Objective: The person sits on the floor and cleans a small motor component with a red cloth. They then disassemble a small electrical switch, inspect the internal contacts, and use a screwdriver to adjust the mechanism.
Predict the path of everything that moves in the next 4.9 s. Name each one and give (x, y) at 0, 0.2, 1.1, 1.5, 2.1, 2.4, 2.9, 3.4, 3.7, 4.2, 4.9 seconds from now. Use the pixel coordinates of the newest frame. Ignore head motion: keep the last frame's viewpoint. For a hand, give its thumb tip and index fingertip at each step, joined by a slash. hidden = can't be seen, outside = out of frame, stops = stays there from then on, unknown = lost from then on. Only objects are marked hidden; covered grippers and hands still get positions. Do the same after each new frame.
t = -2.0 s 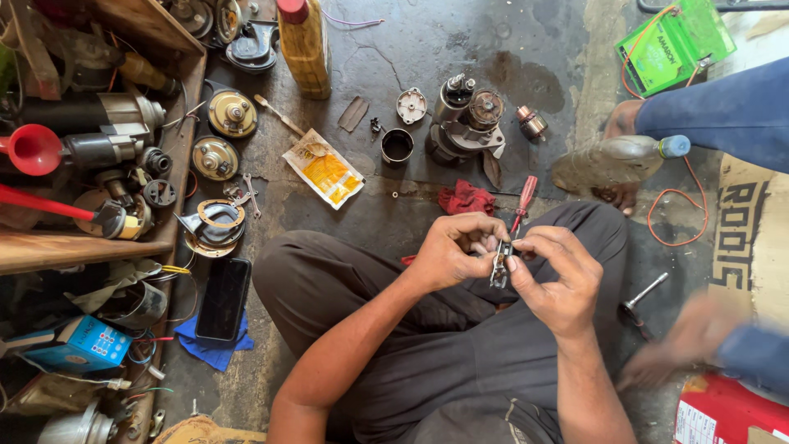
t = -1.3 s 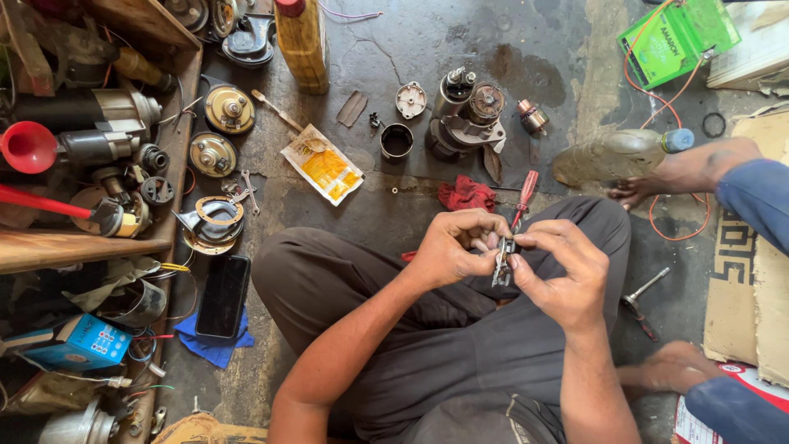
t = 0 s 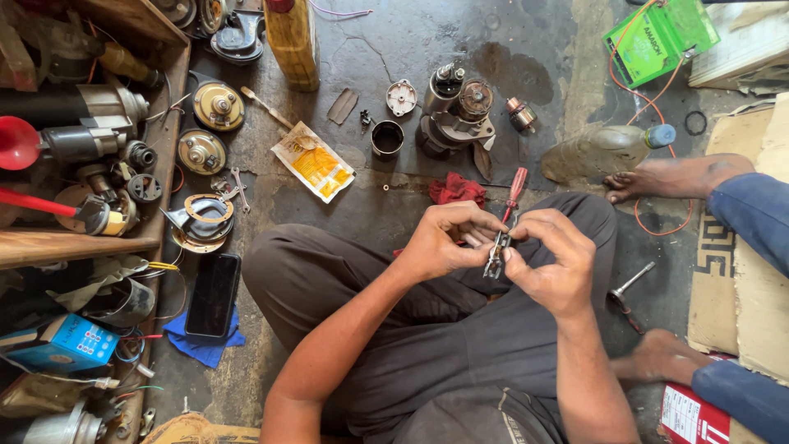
round metal brush holder plate: (497, 255) (495, 253) (492, 237) (492, 238) (498, 245) (503, 247) (505, 248) (506, 254) (508, 262) (510, 262) (512, 273)
left hand: (496, 253)/(501, 230) (493, 248)/(497, 229) (489, 233)/(498, 211) (491, 235)/(498, 216) (495, 244)/(499, 219) (492, 242)/(499, 217) (495, 243)/(502, 218) (497, 246)/(503, 222) (500, 254)/(507, 230) (500, 256)/(510, 230) (508, 268)/(518, 242)
right hand: (509, 248)/(520, 231) (506, 245)/(517, 229) (495, 263)/(504, 237) (503, 262)/(512, 251) (512, 267)/(516, 244) (493, 276)/(506, 238) (497, 281)/(507, 248) (522, 264)/(516, 253) (522, 273)/(522, 261) (524, 267)/(532, 260) (520, 264)/(538, 245)

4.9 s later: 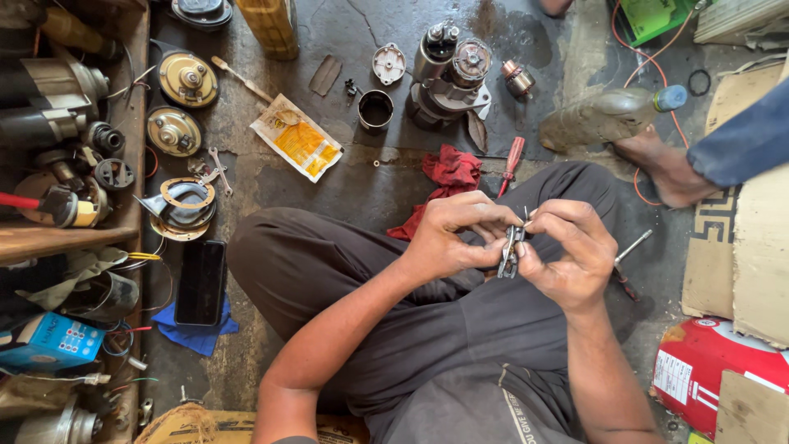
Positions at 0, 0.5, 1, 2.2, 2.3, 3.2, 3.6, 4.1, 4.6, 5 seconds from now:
round metal brush holder plate: (510, 252) (511, 241) (353, 119) (380, 140) (360, 146) (334, 151) (328, 110) (383, 136) (475, 207) (489, 215)
red cloth: (446, 179) (446, 179) (446, 179) (419, 200) stops
short yellow wire: hidden hidden hidden hidden hidden outside (333, 13) (441, 203) (431, 198) (421, 191)
left hand: (506, 246)/(517, 219) (507, 238)/(513, 214) (355, 112)/(356, 95) (379, 135)/(383, 111) (361, 138)/(360, 113) (330, 135)/(338, 128) (323, 102)/(326, 89) (389, 128)/(392, 108) (479, 206)/(479, 183) (482, 212)/(489, 187)
right hand: (519, 242)/(538, 221) (522, 234)/(530, 214) (436, 218)/(441, 173) (427, 206)/(433, 172) (406, 157)/(410, 140) outside outside (503, 199)/(495, 202) (525, 201)/(523, 178) (502, 211)/(512, 189)

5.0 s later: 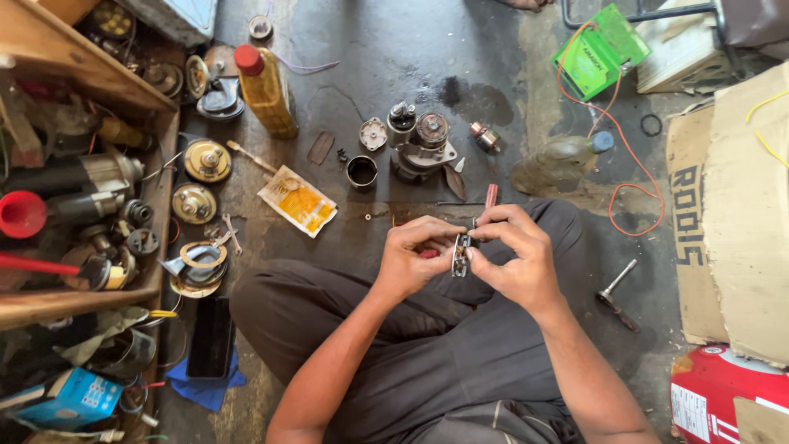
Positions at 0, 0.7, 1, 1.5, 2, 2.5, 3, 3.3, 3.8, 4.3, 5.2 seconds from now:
round metal brush holder plate: (461, 255) (469, 287) (473, 293) (468, 288) (465, 261) (471, 248) (465, 251) (462, 251) (468, 258) (465, 252) (485, 252)
left hand: (457, 254)/(460, 232) (474, 297)/(480, 265) (476, 299)/(483, 274) (475, 295)/(480, 267) (468, 263)/(476, 241) (465, 240)/(472, 249) (460, 237)/(477, 244) (464, 248)/(476, 253) (474, 247)/(466, 238) (469, 257)/(464, 244) (459, 304)/(459, 292)
right hand: (470, 251)/(475, 231) (481, 283)/(495, 264) (483, 291)/(498, 270) (482, 283)/(494, 265) (481, 259)/(489, 239) (489, 245)/(498, 231) (483, 246)/(494, 233) (481, 249)/(489, 234) (482, 256)/(490, 242) (481, 252)/(489, 238) (506, 250)/(513, 239)

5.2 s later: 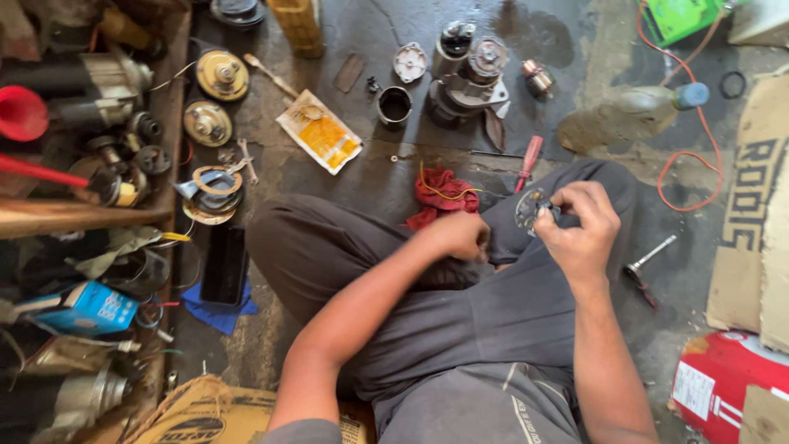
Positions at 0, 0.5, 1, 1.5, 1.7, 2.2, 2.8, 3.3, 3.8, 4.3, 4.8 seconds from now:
round metal brush holder plate: (533, 211) (519, 220) (518, 214) (500, 169) (482, 163) (438, 149) (425, 157) stops
short yellow wire: (448, 197) (448, 197) (448, 197) (448, 197) (448, 197) (448, 197) (489, 182) (525, 169) (542, 169) (525, 170) (527, 145)
pink-handled long-nose pliers: hidden hidden hidden hidden outside outside (561, 231) (540, 233) (546, 207) (554, 196) (551, 209)
left hand: (479, 260)/(481, 248) (443, 175)/(440, 164) (497, 195)/(508, 176) (488, 167)/(496, 155) (479, 152)/(485, 143) (444, 134)/(443, 130) (465, 179)/(461, 172) (495, 158)/(493, 154) (512, 171)/(516, 162) (508, 181)/(514, 183) (500, 169)/(500, 170)
right hand: (547, 210)/(559, 199) (534, 220)/(543, 209) (525, 209)/(538, 193) (526, 161)/(536, 137) outside (584, 2)/(571, 21) (572, 218)/(566, 212) (525, 262)/(531, 218) (543, 246)/(533, 209) (540, 240)/(532, 209) (525, 222)/(536, 220)

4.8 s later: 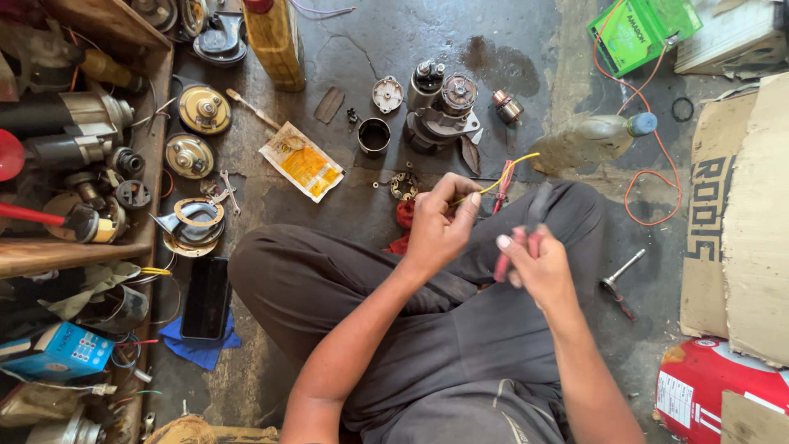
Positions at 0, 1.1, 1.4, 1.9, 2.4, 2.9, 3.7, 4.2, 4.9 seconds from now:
short yellow wire: (488, 189) (496, 205) (500, 207) (482, 195) (490, 205) (494, 222) (505, 207) (494, 198) (498, 205)
pink-handled long-nose pliers: (526, 231) (507, 225) (508, 222) (487, 219) (506, 222) (516, 232) (537, 226) (521, 227) (518, 227)
left hand: (476, 196)/(476, 196) (494, 215)/(490, 204) (493, 212)/(490, 204) (447, 179)/(476, 168) (485, 216)/(470, 216) (500, 234)/(475, 231) (483, 207)/(480, 210) (500, 229)/(495, 181) (490, 210)/(487, 219)
right hand: (503, 243)/(513, 241) (498, 259)/(491, 230) (501, 251)/(491, 222) (480, 247)/(476, 231) (509, 252)/(504, 240) (528, 279)/(507, 243) (520, 272)/(520, 257) (509, 261)/(509, 249) (514, 251)/(515, 249)

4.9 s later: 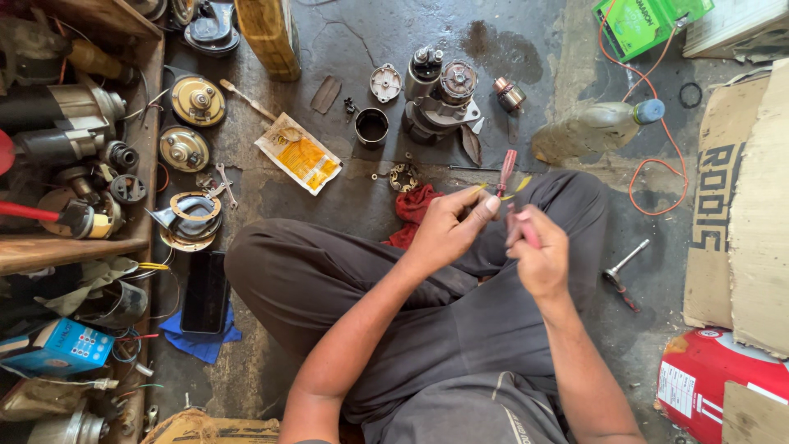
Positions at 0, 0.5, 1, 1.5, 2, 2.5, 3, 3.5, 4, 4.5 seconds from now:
short yellow wire: (499, 197) (484, 194) (489, 212) (474, 195) (495, 189) (489, 186) (491, 192) (495, 208) stops
pink-handled long-nose pliers: (520, 220) (502, 219) (516, 223) (524, 198) (514, 214) (518, 210) (513, 215) (519, 223) (523, 216) (524, 218)
left hand: (491, 202)/(489, 212) (470, 188)/(474, 178) (500, 223)/(476, 224) (487, 210)/(468, 214) (493, 209)/(493, 199) (481, 195)/(485, 182) (490, 203)/(483, 201) (505, 225)/(486, 218) (509, 213)/(470, 222) (507, 218)/(473, 226)
right hand: (516, 244)/(517, 242) (494, 247)/(496, 242) (527, 260)/(510, 231) (510, 251)/(504, 200) (513, 257)/(509, 226) (506, 255)/(499, 222) (518, 248)/(508, 230) (526, 264)/(512, 235) (527, 264)/(521, 239) (526, 268)/(522, 240)

